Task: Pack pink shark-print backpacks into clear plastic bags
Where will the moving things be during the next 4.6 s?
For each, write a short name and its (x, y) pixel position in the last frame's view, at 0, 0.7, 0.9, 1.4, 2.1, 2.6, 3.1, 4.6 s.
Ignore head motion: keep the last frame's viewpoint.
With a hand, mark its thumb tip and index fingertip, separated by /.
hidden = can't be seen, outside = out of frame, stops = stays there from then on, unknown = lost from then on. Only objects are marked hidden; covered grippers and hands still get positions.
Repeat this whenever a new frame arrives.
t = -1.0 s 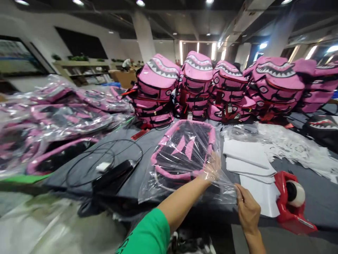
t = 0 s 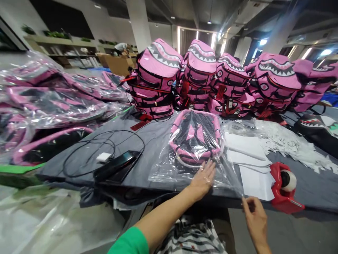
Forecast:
clear plastic bag: (194, 154) (191, 154) (191, 154) (189, 156) (194, 157) (190, 155) (188, 157) (194, 150)
left hand: (214, 182)/(214, 174) (146, 182)/(143, 182) (144, 188)/(140, 191) (134, 202)/(138, 204) (150, 169)/(149, 179) (148, 172)/(144, 175) (143, 176)/(141, 180) (182, 175)/(179, 173)
right hand: (243, 201)/(244, 207) (238, 193)/(240, 196) (245, 197)/(248, 202) (251, 217)/(249, 220) (233, 179)/(236, 189) (234, 180)/(240, 190) (241, 192)/(241, 200) (242, 174)/(238, 177)

